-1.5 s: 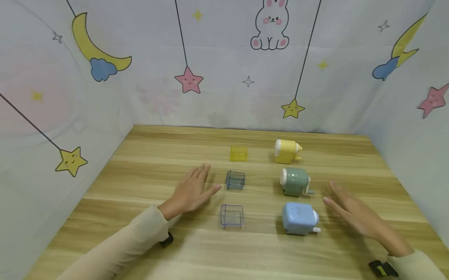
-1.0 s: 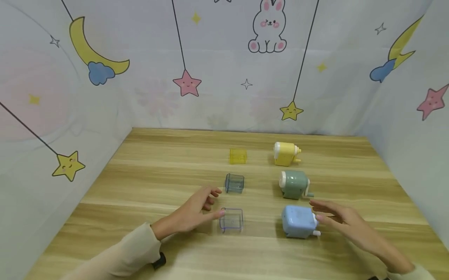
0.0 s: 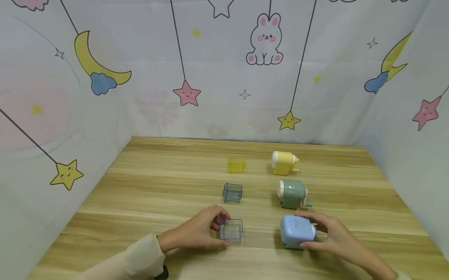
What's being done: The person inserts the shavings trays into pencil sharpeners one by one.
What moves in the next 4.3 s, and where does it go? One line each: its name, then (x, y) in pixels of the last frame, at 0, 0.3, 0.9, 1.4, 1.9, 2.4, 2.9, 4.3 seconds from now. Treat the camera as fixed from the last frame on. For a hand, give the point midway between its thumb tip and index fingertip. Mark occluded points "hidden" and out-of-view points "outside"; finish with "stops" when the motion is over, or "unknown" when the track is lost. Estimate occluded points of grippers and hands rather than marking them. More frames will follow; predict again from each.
clear purple-tinted shavings tray: (232, 230) (235, 230) (249, 230) (260, 230) (270, 231) (274, 233) stops
left hand: (226, 230) (228, 230) (242, 230) (253, 230) (262, 231) (268, 234) (271, 233) (276, 233)

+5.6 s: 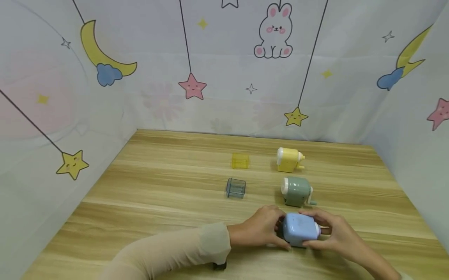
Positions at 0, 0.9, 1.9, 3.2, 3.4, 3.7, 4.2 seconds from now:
left hand: (286, 232) (280, 227) (237, 199) (228, 187) (228, 187) (229, 187) (232, 187)
right hand: (296, 226) (301, 220) (312, 196) (296, 186) stops

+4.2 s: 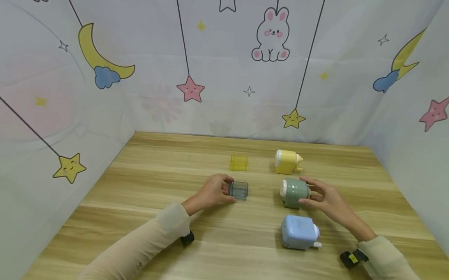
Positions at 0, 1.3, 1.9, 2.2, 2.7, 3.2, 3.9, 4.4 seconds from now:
translucent gray-green shavings tray: (239, 191) (250, 192) (257, 193) (260, 193) (265, 194) (269, 194) (273, 195) (274, 195)
left hand: (231, 189) (242, 191) (249, 192) (251, 193) (256, 193) (261, 194) (265, 194) (266, 194)

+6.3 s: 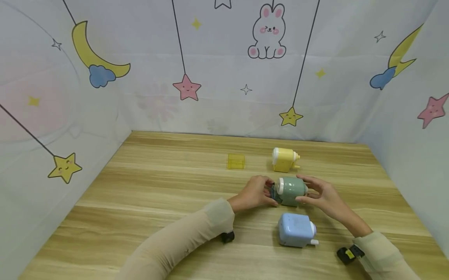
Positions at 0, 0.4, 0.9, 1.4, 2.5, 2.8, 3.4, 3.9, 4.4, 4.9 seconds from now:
left hand: (272, 193) (276, 194) (277, 195) (279, 196) (270, 193) (258, 190) (236, 184) (226, 177) (223, 166) (226, 162)
right hand: (292, 186) (292, 185) (292, 186) (292, 186) (296, 190) (302, 193) (305, 186) (304, 177) (298, 168) (290, 157)

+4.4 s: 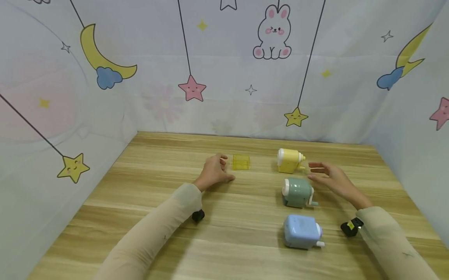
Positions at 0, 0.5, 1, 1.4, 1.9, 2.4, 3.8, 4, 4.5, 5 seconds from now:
translucent yellow shavings tray: (241, 162) (241, 162) (241, 162) (241, 162) (240, 162) (241, 161) (245, 161) (246, 161) (250, 161) (254, 162)
left hand: (228, 167) (231, 162) (233, 161) (232, 160) (232, 160) (232, 160) (236, 160) (238, 160) (241, 160) (244, 161)
right hand: (303, 169) (296, 158) (290, 155) stops

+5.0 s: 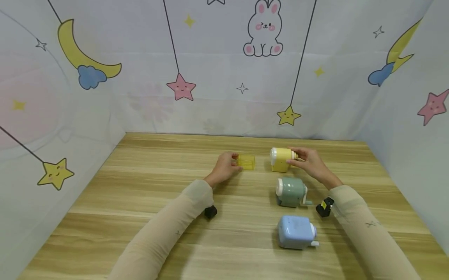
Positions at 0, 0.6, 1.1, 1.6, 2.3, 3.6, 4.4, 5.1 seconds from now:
translucent yellow shavings tray: (246, 162) (250, 162) (256, 163) (259, 163) (263, 163) (266, 163) stops
left hand: (237, 161) (241, 161) (246, 162) (250, 162) (254, 162) (259, 161) (260, 161) (262, 162)

